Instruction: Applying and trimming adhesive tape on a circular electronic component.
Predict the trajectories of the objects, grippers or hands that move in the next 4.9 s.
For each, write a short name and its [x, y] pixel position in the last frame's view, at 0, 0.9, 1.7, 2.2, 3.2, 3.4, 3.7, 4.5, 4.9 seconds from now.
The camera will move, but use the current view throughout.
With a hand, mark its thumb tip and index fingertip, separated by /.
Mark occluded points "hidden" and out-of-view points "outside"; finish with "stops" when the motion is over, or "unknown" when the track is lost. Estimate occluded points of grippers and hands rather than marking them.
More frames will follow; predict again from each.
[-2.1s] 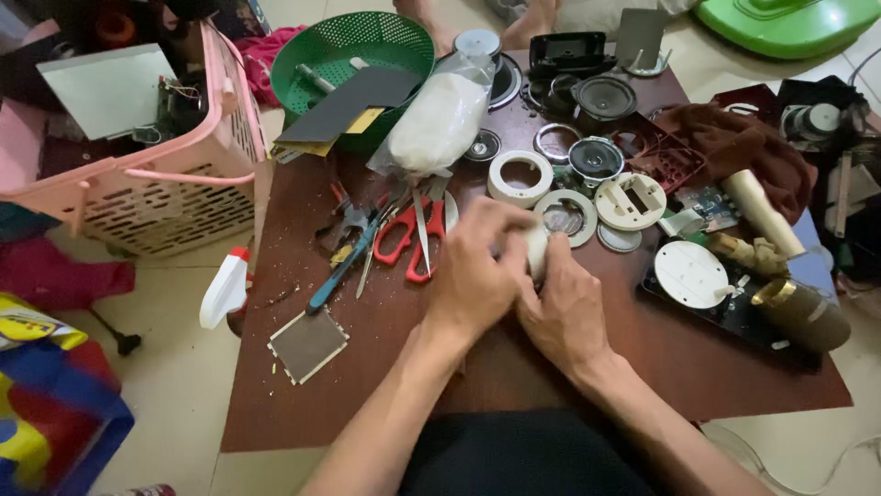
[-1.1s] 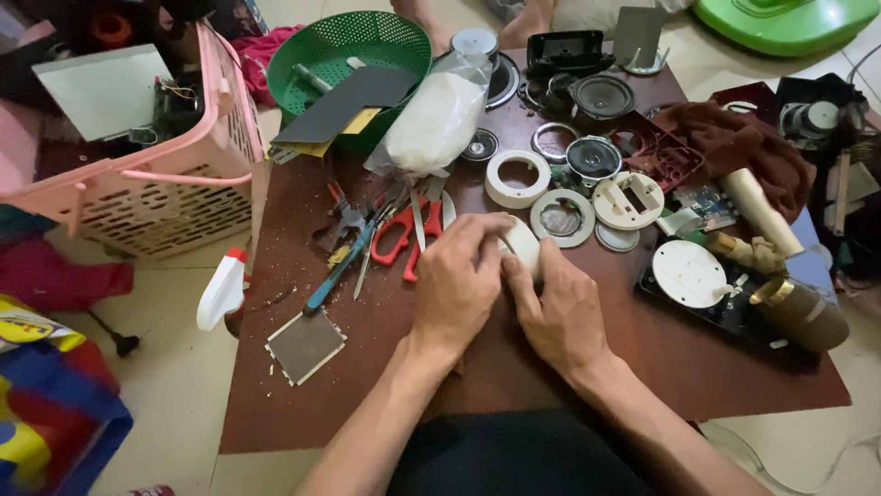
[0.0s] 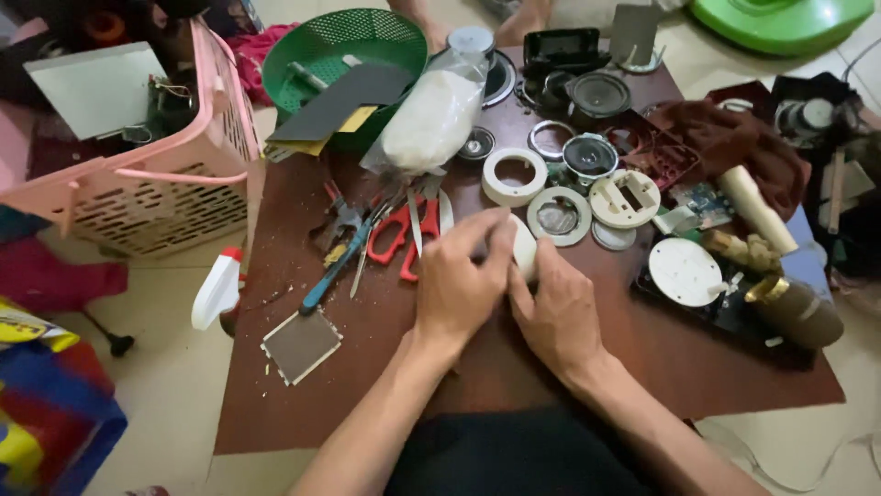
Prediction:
left hand: [508, 227]/[511, 216] [526, 228]/[526, 226] [533, 231]/[522, 219] [527, 227]/[529, 224] [546, 246]/[539, 230] [526, 231]/[526, 219] [534, 236]/[535, 228] [521, 223]/[506, 212] [521, 225]/[509, 213]
right hand: [509, 268]/[531, 276] [507, 273]/[526, 273] [508, 269]/[528, 270] [509, 270]/[529, 268] [516, 267]/[514, 237] [508, 266]/[531, 275] stops

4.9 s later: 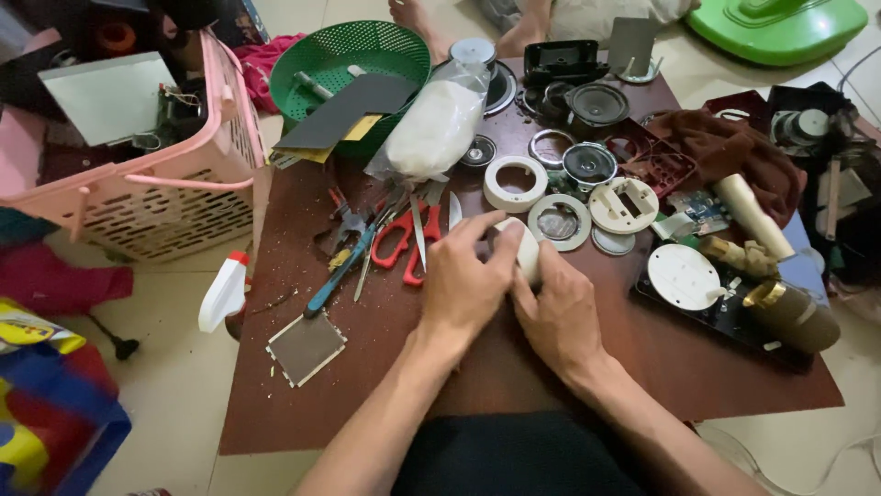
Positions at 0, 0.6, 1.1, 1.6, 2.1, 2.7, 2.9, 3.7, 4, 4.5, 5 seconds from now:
white plastic ring housing: [519, 251] [527, 240] [533, 231] [525, 244] [521, 242] [527, 243] [519, 245] [520, 241] [542, 253] [531, 250] [533, 249]
left hand: [519, 229]/[508, 218] [555, 248]/[553, 234] [547, 243]/[541, 222] [536, 249]/[524, 221] [524, 233]/[509, 210] [538, 238]/[538, 217] [532, 241]/[515, 215] [529, 231]/[513, 211] [550, 265]/[545, 226] [552, 260]/[530, 221] [549, 256]/[535, 226]
right hand: [510, 273]/[531, 277] [513, 272]/[525, 274] [516, 268]/[524, 269] [513, 269]/[527, 269] [509, 265]/[531, 270] [509, 274]/[527, 275] [511, 274]/[532, 276] [514, 266]/[531, 268] [522, 259]/[541, 228] [515, 256]/[540, 246] [512, 258]/[534, 262]

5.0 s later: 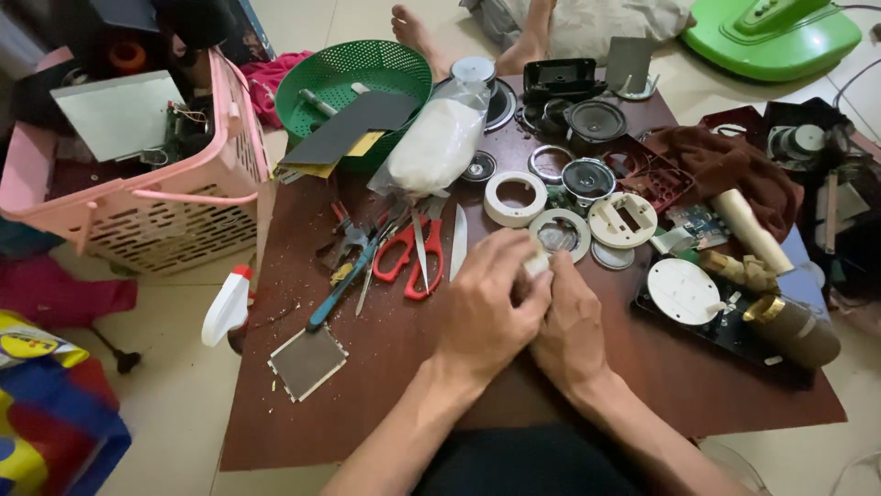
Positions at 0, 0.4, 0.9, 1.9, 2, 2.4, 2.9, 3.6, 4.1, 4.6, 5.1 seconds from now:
white plastic ring housing: [534, 267] [528, 259] [527, 262] [529, 262] [532, 266] [533, 264] [537, 267] [543, 273] [514, 277] [522, 284] [520, 287]
small yellow piece of sandpaper: hidden hidden hidden hidden hidden hidden hidden hidden [476, 250] [491, 273] hidden
left hand: [550, 275]/[536, 245] [546, 269]/[517, 236] [547, 274]/[519, 235] [545, 270]/[526, 235] [550, 274]/[534, 236] [548, 280]/[529, 233] [557, 281]/[538, 235] [522, 289]/[543, 239] [478, 264]/[472, 253] [486, 281]/[485, 277] [489, 284]/[485, 289]
right hand: [514, 276]/[536, 279] [514, 275]/[541, 288] [507, 271]/[539, 284] [506, 272]/[539, 279] [503, 269]/[535, 279] [504, 266]/[537, 276] [513, 269]/[540, 278] [522, 274]/[540, 263] [485, 313]/[523, 263] [509, 307]/[546, 240] [492, 310]/[529, 247]

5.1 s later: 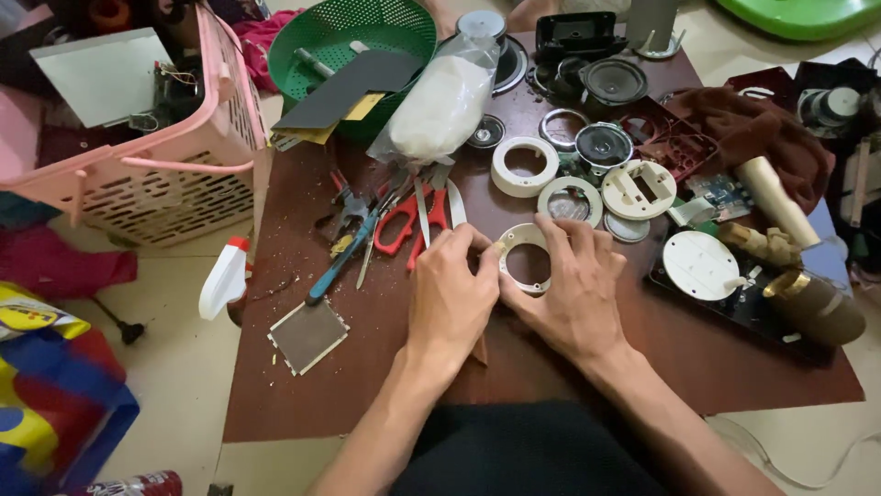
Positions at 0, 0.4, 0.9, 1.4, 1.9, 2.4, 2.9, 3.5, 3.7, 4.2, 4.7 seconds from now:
white plastic ring housing: [527, 258] [531, 271] [530, 268] [533, 266] [535, 261] [539, 263] [528, 265] [542, 257] [545, 260] [539, 262] [538, 267]
knife with wooden handle: [457, 207] [481, 283] [474, 291] [476, 289] [474, 305] [473, 312] [471, 301] [477, 294] [457, 210] [463, 208] [468, 215]
left hand: [494, 254]/[489, 259] [507, 246]/[499, 248] [509, 232]/[510, 234] [527, 231]/[526, 231] [505, 244]/[503, 247] [500, 254]/[500, 257] [502, 241]/[501, 244] [490, 254]/[491, 261] [468, 243]/[466, 244] [508, 250]/[504, 254] [502, 248]/[499, 253]
right hand: [496, 281]/[537, 214] [510, 306]/[520, 221] [524, 308]/[525, 215] [527, 305]/[545, 201] [505, 290]/[549, 220] [507, 291]/[555, 201] [515, 309]/[536, 210] [530, 297]/[550, 197] [511, 287]/[566, 200] [514, 287]/[554, 208] [515, 299]/[549, 213]

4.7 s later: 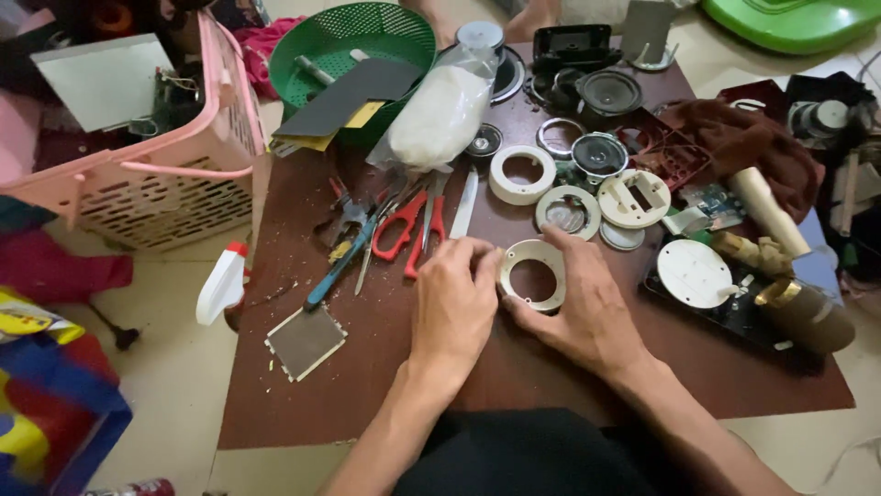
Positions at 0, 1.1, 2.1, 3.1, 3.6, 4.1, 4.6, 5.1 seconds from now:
left hand: [497, 256]/[494, 260] [498, 264]/[496, 271] [507, 259]/[503, 265] [517, 242]/[515, 249] [505, 262]/[502, 270] [510, 246]/[505, 251] [504, 263]/[501, 270] [498, 265]/[495, 267]
right hand: [509, 306]/[543, 221] [511, 304]/[545, 209] [525, 306]/[541, 213] [529, 307]/[544, 209] [529, 313]/[544, 208] [522, 310]/[543, 207] [521, 296]/[553, 208] [505, 291]/[527, 219]

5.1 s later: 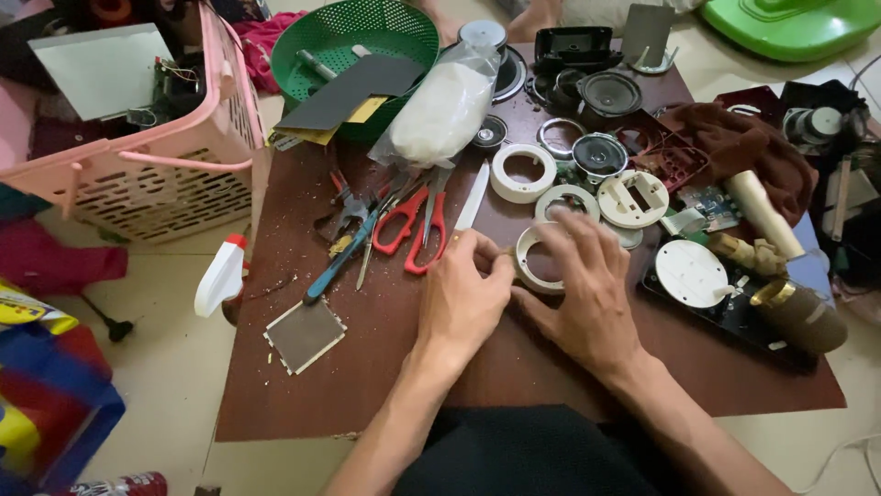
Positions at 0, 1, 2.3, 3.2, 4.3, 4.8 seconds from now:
knife with wooden handle: [465, 220] [472, 274] [466, 287] [470, 300] [468, 277] [468, 222]
left hand: [503, 261]/[500, 263] [463, 251]/[461, 237] [524, 241]/[523, 270] [507, 266]/[506, 272] [500, 261]/[500, 269] [505, 237]/[501, 254]
right hand: [509, 287]/[533, 216] [573, 285]/[585, 222] [513, 290]/[547, 211] [510, 289]/[555, 220] [504, 298]/[544, 223] [506, 298]/[540, 222]

